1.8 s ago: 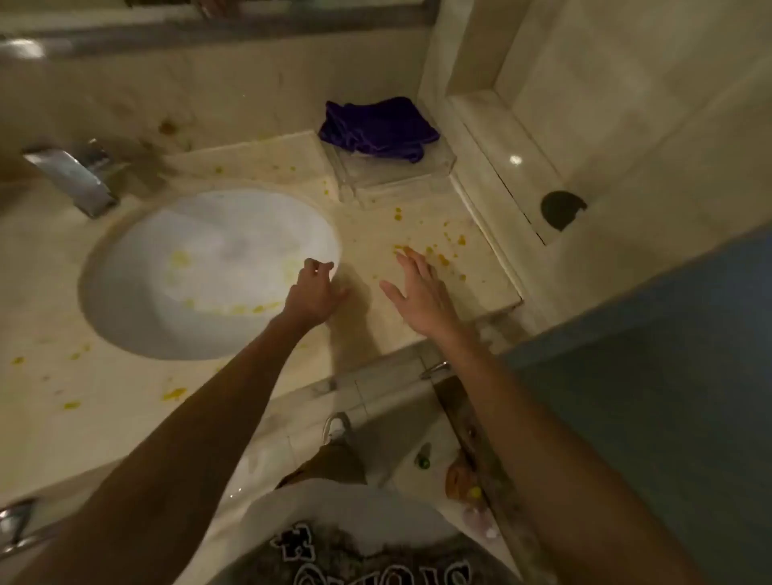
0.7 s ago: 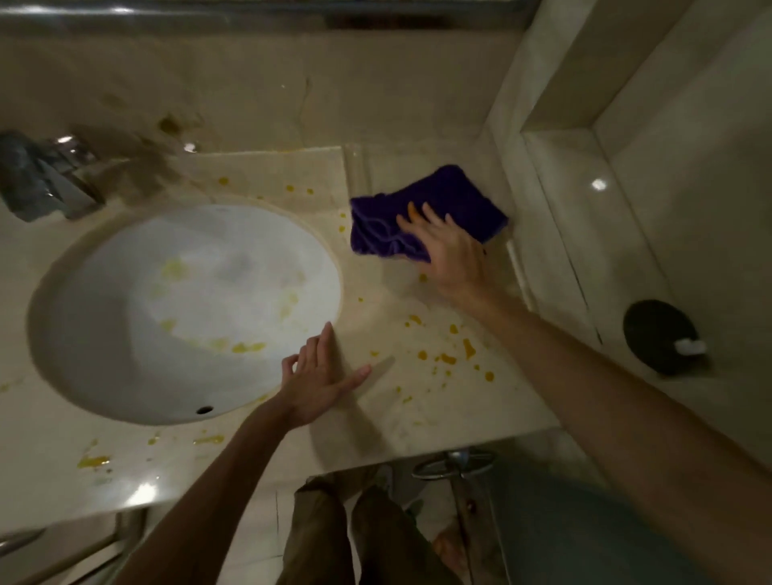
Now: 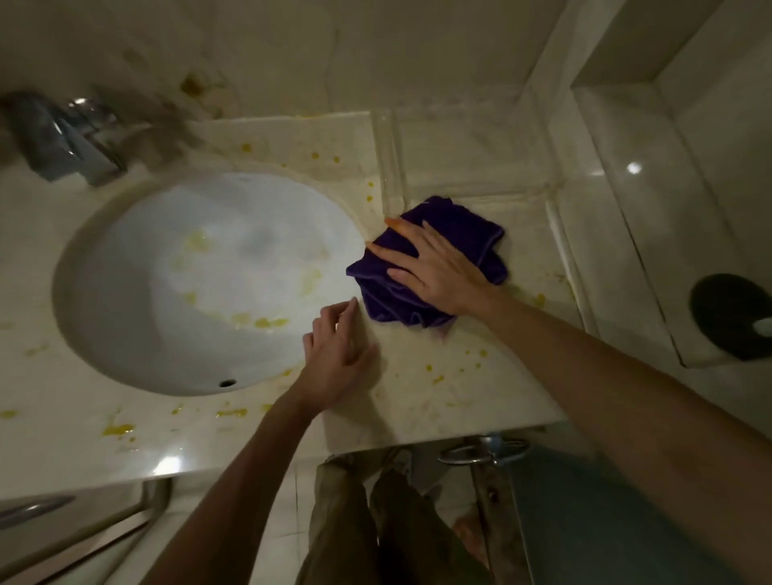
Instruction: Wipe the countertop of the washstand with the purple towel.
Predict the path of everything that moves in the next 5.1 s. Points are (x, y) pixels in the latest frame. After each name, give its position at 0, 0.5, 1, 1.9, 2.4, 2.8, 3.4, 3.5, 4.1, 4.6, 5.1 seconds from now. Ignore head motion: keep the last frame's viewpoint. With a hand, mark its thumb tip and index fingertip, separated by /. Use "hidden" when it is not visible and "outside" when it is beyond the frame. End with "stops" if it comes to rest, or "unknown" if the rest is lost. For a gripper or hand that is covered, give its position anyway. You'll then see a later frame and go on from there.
purple towel: (428, 262) (489, 266) (483, 258) (506, 258) (446, 365) (249, 419) (131, 443) (73, 436) outside outside outside
left hand: (378, 342)/(355, 297) (382, 351)/(354, 295) (381, 354)/(353, 294) (375, 356)/(351, 301) (270, 409)/(261, 351) (54, 512)/(27, 390) (13, 496)/outside outside outside outside outside
right hand: (392, 269)/(375, 241) (448, 286)/(469, 235) (447, 274)/(462, 230) (467, 278)/(490, 230) (397, 385)/(425, 328) (225, 455)/(221, 392) (109, 469)/(113, 409) (51, 457)/(54, 400) outside outside outside

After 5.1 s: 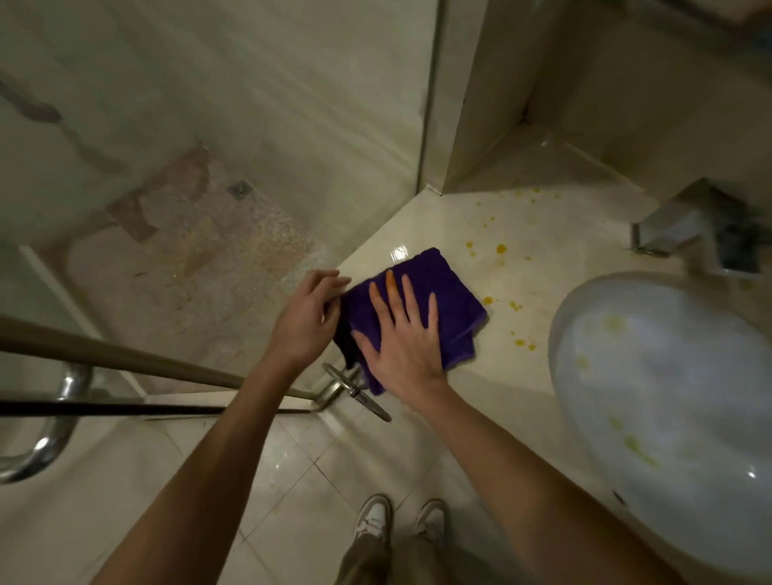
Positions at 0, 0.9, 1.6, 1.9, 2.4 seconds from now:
purple towel: (410, 316) (501, 380) (510, 220) (508, 345) (546, 170)
left hand: (336, 301)/(347, 278) (437, 290)/(434, 261) (429, 282)/(431, 250) (436, 278)/(431, 253) (473, 265)/(471, 233)
right hand: (358, 332)/(379, 289) (461, 389)/(481, 339) (471, 225)/(497, 194) (483, 345)/(514, 308) (510, 171)/(525, 149)

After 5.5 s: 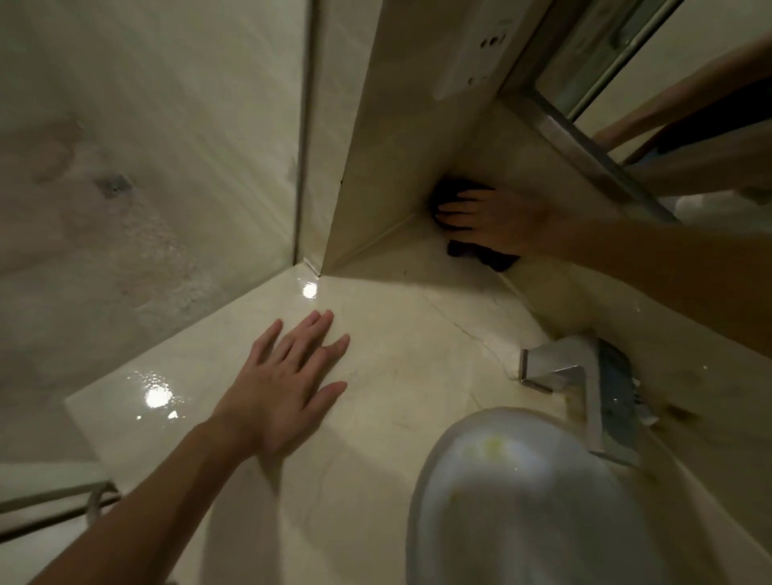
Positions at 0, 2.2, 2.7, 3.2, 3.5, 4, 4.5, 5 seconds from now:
purple towel: (468, 222) (691, 437) (732, 466) outside (745, 561) (741, 564) outside (639, 474)
left hand: (341, 379)/(345, 333) (432, 426)/(443, 377) (428, 424)/(440, 378) (455, 424)/(429, 376) stops
right hand: (454, 240)/(442, 220) (707, 476)/(678, 441) unknown

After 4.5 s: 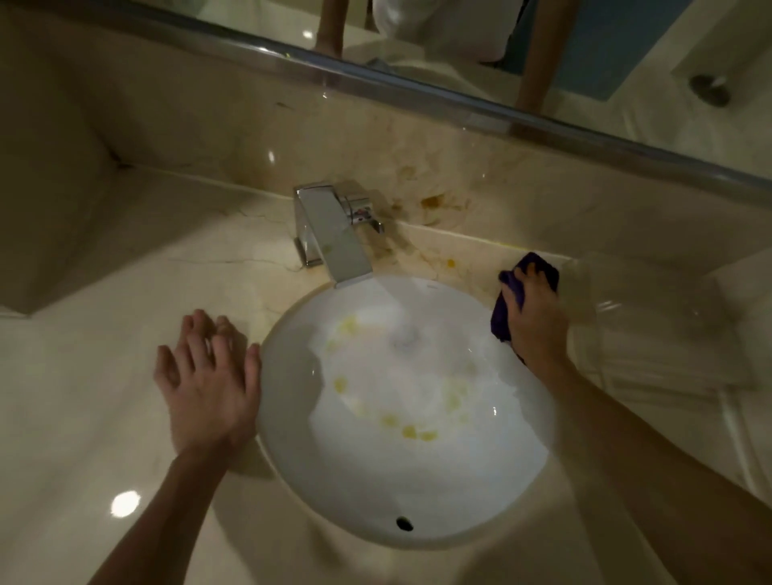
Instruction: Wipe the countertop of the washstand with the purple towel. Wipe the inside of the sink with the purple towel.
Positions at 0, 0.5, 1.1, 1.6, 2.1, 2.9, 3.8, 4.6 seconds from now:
purple towel: (523, 296) (441, 268) (498, 299) (368, 277) (373, 280) (501, 405) (486, 413) (344, 343)
right hand: (506, 283)/(516, 276) (425, 291)/(428, 250) (474, 302)/(493, 273) (353, 292)/(372, 234) (376, 301)/(378, 253) (505, 424)/(470, 374) (474, 436)/(470, 402) (347, 378)/(333, 344)

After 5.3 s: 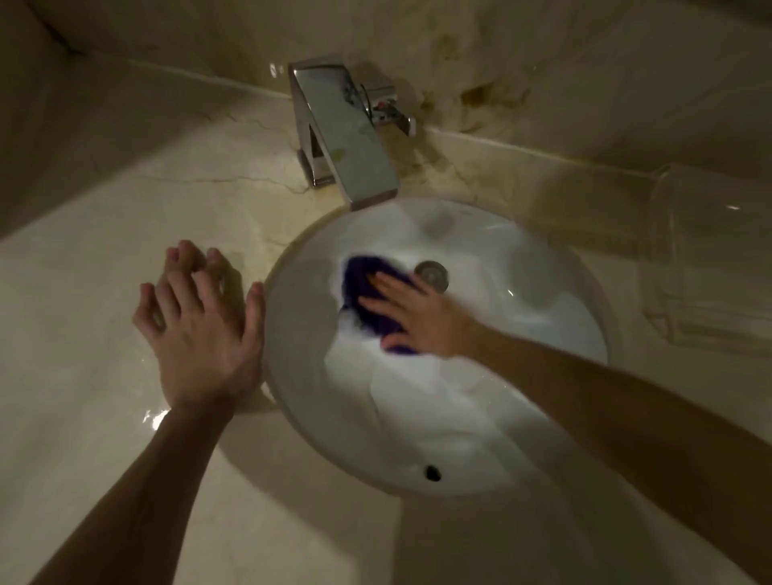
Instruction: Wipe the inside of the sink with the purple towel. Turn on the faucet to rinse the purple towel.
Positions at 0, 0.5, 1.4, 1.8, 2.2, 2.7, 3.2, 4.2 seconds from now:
purple towel: (379, 299) (488, 351) (343, 269) (375, 293) (385, 310) (385, 310) (385, 300) (365, 286)
left hand: (254, 283)/(206, 264) (251, 285)/(207, 272) (251, 284)/(205, 262) (252, 283)/(209, 257) (251, 284)/(211, 261) (316, 330)/(319, 309) (357, 286)/(344, 266) (360, 240)/(357, 220)
right hand: (385, 338)/(376, 298) (477, 390)/(471, 348) (341, 312)/(326, 280) (350, 314)/(354, 280) (406, 203)/(421, 177) (413, 108)/(401, 97) (389, 285)/(409, 280) (376, 279)/(373, 248)

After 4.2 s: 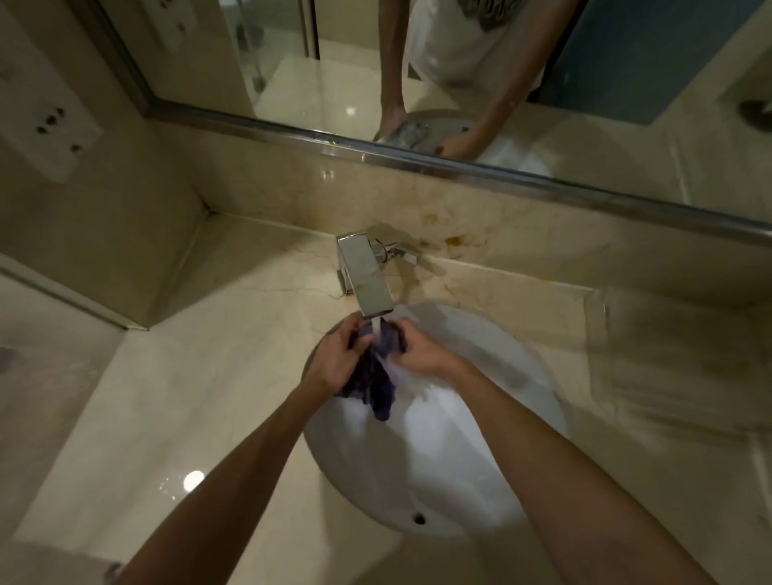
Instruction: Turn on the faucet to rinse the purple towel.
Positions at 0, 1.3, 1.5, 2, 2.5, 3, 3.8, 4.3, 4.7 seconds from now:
purple towel: (374, 365) (385, 356) (384, 364) (390, 352) (385, 364) (396, 373) (372, 342) (372, 350) (395, 342)
left hand: (373, 334)/(372, 320) (347, 330)/(364, 307) (354, 329)/(356, 314) (384, 356)/(357, 322) (384, 363)/(375, 328) (376, 351)/(388, 343) (370, 346)/(358, 339) (378, 382)/(372, 335) (403, 386)/(396, 322)
right hand: (384, 360)/(384, 337) (379, 351)/(392, 338) (399, 382)/(399, 358) (397, 345)/(400, 319) (392, 367)/(382, 348) (395, 311)/(356, 361) (371, 332)/(376, 331) (380, 358)/(387, 341) (394, 366)/(388, 321)

